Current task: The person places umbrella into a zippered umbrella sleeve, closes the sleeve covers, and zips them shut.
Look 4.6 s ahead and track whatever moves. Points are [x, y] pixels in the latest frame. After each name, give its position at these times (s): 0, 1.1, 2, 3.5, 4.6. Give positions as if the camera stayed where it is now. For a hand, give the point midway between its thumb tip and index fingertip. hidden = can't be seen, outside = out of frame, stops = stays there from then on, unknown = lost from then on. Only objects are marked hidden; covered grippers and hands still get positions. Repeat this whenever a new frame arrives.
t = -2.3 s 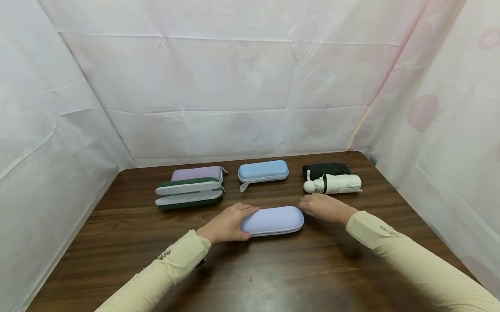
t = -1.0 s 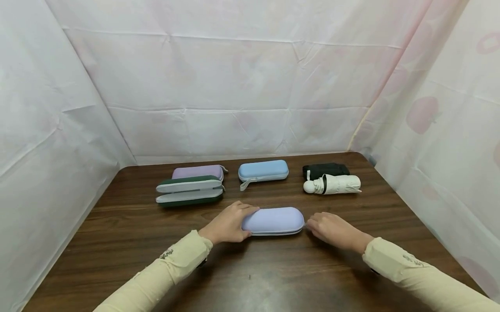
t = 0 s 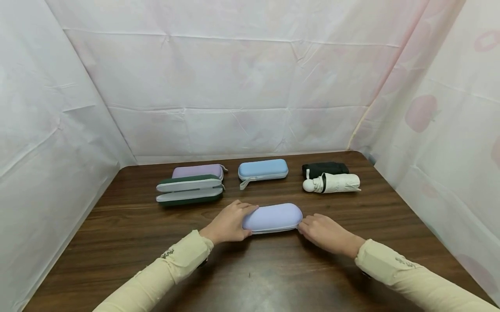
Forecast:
lavender oval zippered case: [267, 219] [269, 230] [273, 231] stops
left hand: [254, 220] [265, 226] [269, 233] stops
right hand: [302, 234] [291, 206] [292, 215] [295, 233] [302, 252]

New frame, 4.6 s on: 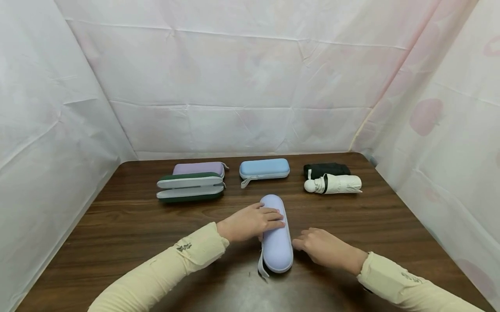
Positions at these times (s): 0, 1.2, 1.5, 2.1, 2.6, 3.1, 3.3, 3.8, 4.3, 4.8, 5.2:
lavender oval zippered case: [275, 233] [269, 233] [269, 231] [269, 231] [268, 231] [267, 230] [265, 228] [258, 231] [259, 231] [265, 219] [272, 201]
left hand: [273, 234] [258, 230] [257, 228] [257, 228] [258, 228] [258, 229] [255, 228] [229, 231] [230, 229] [237, 218] [246, 202]
right hand: [302, 252] [307, 237] [308, 235] [311, 249] [307, 253] [302, 254] [301, 252] [287, 236] [285, 232] [291, 219] [296, 198]

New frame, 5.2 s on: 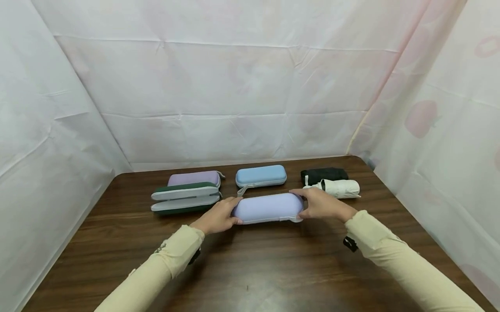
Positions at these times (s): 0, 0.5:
lavender oval zippered case: [268, 209] [266, 195]
left hand: [242, 211] [242, 198]
right hand: [292, 205] [288, 192]

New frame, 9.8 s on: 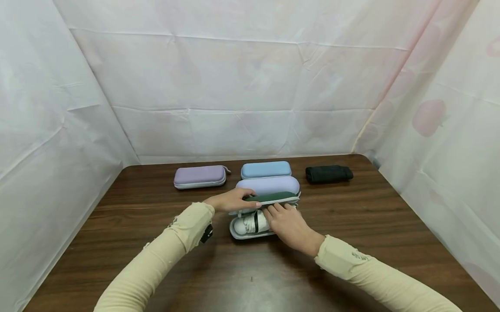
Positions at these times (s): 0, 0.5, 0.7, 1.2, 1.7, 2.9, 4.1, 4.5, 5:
dark green zippered case: [265, 216] [263, 215] [263, 216] [264, 219] [265, 221] [266, 222] [263, 225] stops
left hand: [258, 201] [257, 201] [256, 203] [258, 209] [261, 216] [260, 228] [251, 215] [237, 218] [233, 218]
right hand: [266, 216] [262, 221] [269, 220] [282, 207] [287, 222] [287, 227] [275, 226] [275, 226] [271, 227]

